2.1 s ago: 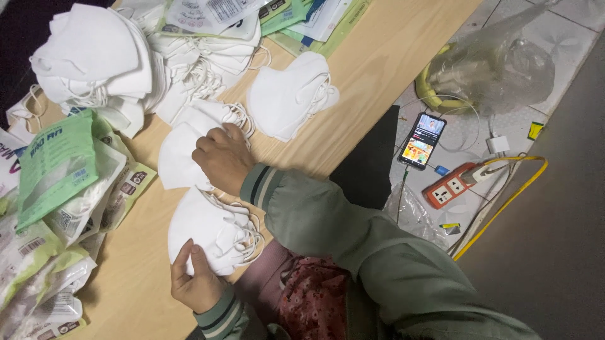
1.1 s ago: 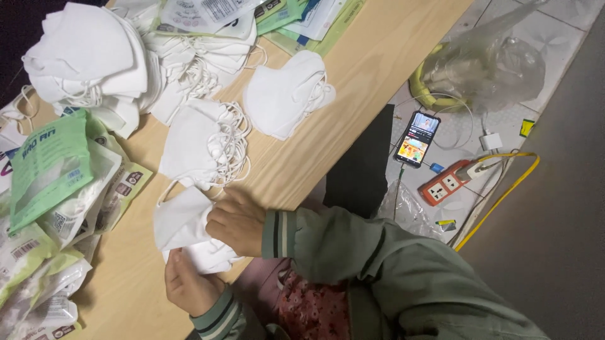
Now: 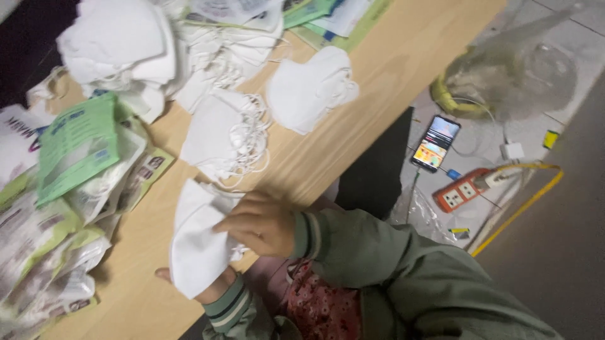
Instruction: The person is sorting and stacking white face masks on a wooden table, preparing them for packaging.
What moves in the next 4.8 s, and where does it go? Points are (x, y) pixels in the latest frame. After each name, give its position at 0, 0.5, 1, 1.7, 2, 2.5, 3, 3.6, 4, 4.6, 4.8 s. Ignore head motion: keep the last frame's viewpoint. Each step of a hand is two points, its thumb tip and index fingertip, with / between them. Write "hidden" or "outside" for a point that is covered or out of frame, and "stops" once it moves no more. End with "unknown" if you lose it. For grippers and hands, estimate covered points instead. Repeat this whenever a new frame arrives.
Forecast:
white face mask: (199, 238) (223, 215) (213, 230) (219, 223) (219, 223) (219, 223) hidden hidden hidden hidden hidden
white face mask: (217, 132) (217, 132) (217, 132) (217, 132) (220, 137) (220, 139) (220, 217) (228, 218) hidden hidden hidden
white face mask: hidden hidden hidden hidden hidden hidden (204, 145) (204, 145) (204, 145) (219, 137) (220, 136)
left hand: (194, 262)/(197, 231) (168, 268)/(199, 231) (167, 276)/(202, 231) (214, 238)/(205, 231) (216, 237)/(209, 229) (215, 238)/(209, 229) (197, 241)/(208, 229) (211, 238)/(206, 231) (206, 239)/(204, 229) stops
right hand: (228, 229)/(215, 229) (255, 210)/(249, 200) (237, 213)/(221, 221) (242, 177)/(222, 161) (237, 151)/(234, 146) (234, 157)/(234, 150) (229, 246)/(231, 236) (231, 159)/(221, 147) (234, 163)/(216, 150) (237, 158)/(229, 139) (241, 146)/(238, 141)

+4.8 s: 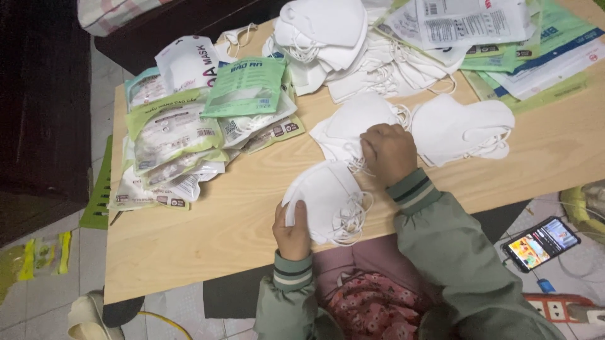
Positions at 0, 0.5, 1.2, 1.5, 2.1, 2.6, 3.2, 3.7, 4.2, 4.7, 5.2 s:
white face mask: (350, 127) (320, 192) (321, 197) hidden hidden hidden hidden hidden hidden hidden hidden
white face mask: hidden (349, 129) (347, 129) (321, 187) (323, 189) hidden hidden hidden hidden hidden hidden
white face mask: hidden hidden hidden (349, 129) (353, 121) (329, 185) (322, 190) hidden hidden hidden hidden
white face mask: hidden hidden hidden hidden hidden (368, 121) (354, 123) (345, 138) (323, 201) (323, 201) hidden
white face mask: hidden hidden hidden hidden hidden hidden hidden hidden (351, 132) (346, 135) (318, 200)
left hand: (301, 202)/(301, 198) (284, 205)/(296, 194) (302, 203)/(276, 188) (296, 202)/(303, 195) (303, 205)/(304, 195) (287, 204)/(294, 191) (301, 204)/(296, 196) (303, 207)/(303, 196) (304, 208)/(302, 201) (302, 207)/(292, 193) (300, 208)/(301, 201)
right hand: (364, 143)/(361, 138) (329, 213)/(331, 209) (355, 143)/(352, 140) (335, 202)/(333, 190) (345, 147)/(347, 147) (332, 215)/(334, 211) (357, 147)/(355, 144) (366, 140)/(365, 138) (347, 176)/(342, 168) (368, 142)/(367, 138) (345, 201)/(340, 200)

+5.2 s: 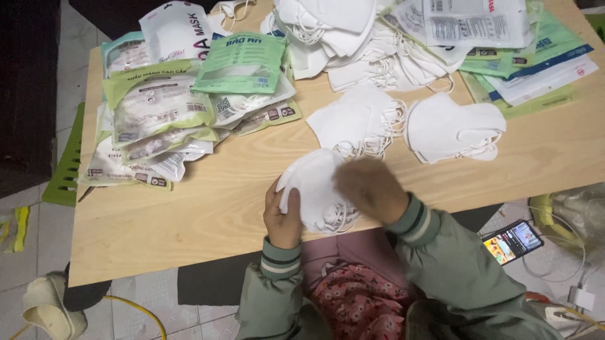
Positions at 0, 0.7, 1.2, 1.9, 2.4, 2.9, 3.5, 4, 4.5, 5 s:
white face mask: (348, 121) (340, 125) (315, 187) (315, 187) hidden hidden hidden hidden hidden hidden
white face mask: hidden hidden (353, 115) (355, 126) (321, 180) (316, 183) (319, 186) hidden hidden hidden
white face mask: hidden hidden hidden hidden (355, 119) (355, 119) (355, 123) (311, 185) (316, 190) (316, 190)
left hand: (296, 191)/(297, 184) (292, 190)/(295, 183) (296, 191)/(283, 175) (297, 193)/(298, 185) (297, 192)/(300, 184) (292, 192)/(299, 183) (294, 194)/(291, 193) (290, 201)/(291, 207) (301, 197)/(302, 188) (302, 198)/(304, 189)
right hand: (344, 185)/(338, 185) (368, 122)/(375, 112) (352, 139)/(353, 120) (366, 134)/(368, 130) (348, 176)/(340, 179) (339, 181)/(338, 173) (364, 165)/(355, 137) (340, 197)/(330, 184) (350, 149)/(349, 135) (366, 135)/(364, 131)

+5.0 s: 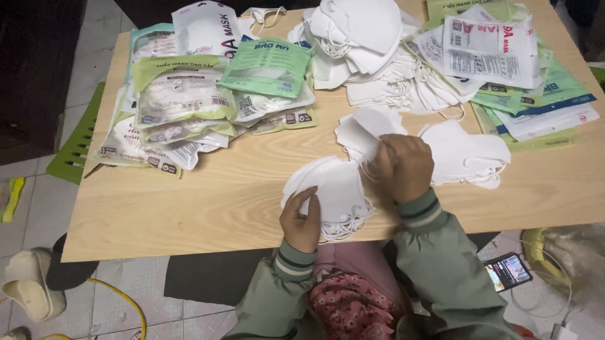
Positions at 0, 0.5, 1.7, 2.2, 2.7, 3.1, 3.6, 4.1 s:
white face mask: (369, 134) (331, 191) hidden hidden hidden hidden hidden hidden
white face mask: hidden (369, 131) (333, 187) (331, 189) hidden hidden hidden hidden
white face mask: hidden hidden (373, 130) (368, 131) (330, 185) (333, 188) (333, 188) hidden
white face mask: hidden hidden hidden hidden (371, 132) (370, 131) (370, 134) (329, 184)
left hand: (313, 196)/(317, 188) (310, 195)/(303, 179) (314, 195)/(301, 177) (315, 195)/(317, 187) (320, 196)/(317, 192) (319, 198)/(307, 177) (319, 199)/(321, 189) (315, 196)/(317, 190)
right hand: (383, 144)/(380, 139) (361, 173)/(359, 164) (357, 175)/(353, 166) (374, 143)/(374, 139) (337, 218)/(334, 210) (379, 152)/(376, 143) (389, 140)/(387, 136) (333, 219)/(332, 210)

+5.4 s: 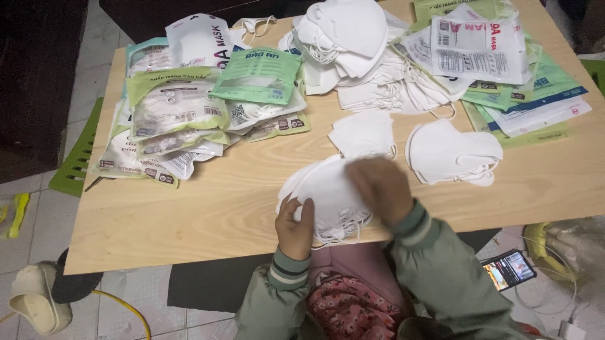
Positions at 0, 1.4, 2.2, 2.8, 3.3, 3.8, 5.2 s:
white face mask: hidden (364, 134) (332, 182) (330, 191) (330, 191) hidden hidden
white face mask: hidden hidden (364, 132) (362, 134) (357, 134) (335, 191) (336, 210)
left hand: (308, 200)/(311, 203) (309, 201)/(309, 196) (294, 198)/(311, 191) (310, 199)/(311, 194) (312, 201)/(313, 191) (289, 203)/(312, 190) (311, 199)/(309, 202)
right hand: (350, 173)/(348, 169) (366, 154)/(365, 144) (359, 172)/(358, 172) (361, 154)/(364, 144) (377, 137)/(379, 138) (392, 184)/(395, 180) (369, 160)/(368, 156)

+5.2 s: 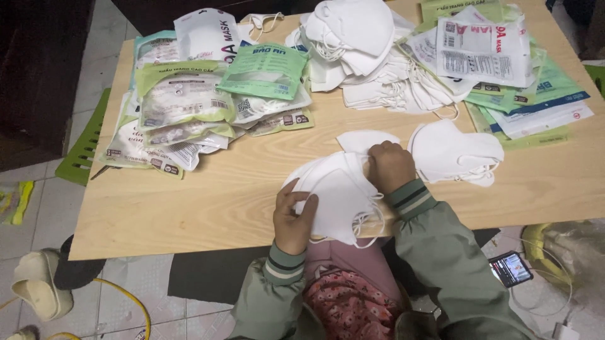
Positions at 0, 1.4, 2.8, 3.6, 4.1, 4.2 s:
stack of white face masks: (331, 195) (364, 181) (380, 130) stops
white face mask: (338, 206) (291, 168) (333, 200) stops
left hand: (314, 195)/(312, 197) (265, 187)/(250, 184) (306, 192)/(305, 189) (298, 195)/(296, 174) (317, 197)/(308, 176) (315, 196)/(307, 176)
right hand: (373, 158)/(372, 154) (336, 239)/(333, 226) (349, 181)/(349, 178) (354, 186)/(352, 181) (376, 155)/(379, 147) (372, 146)/(380, 132)

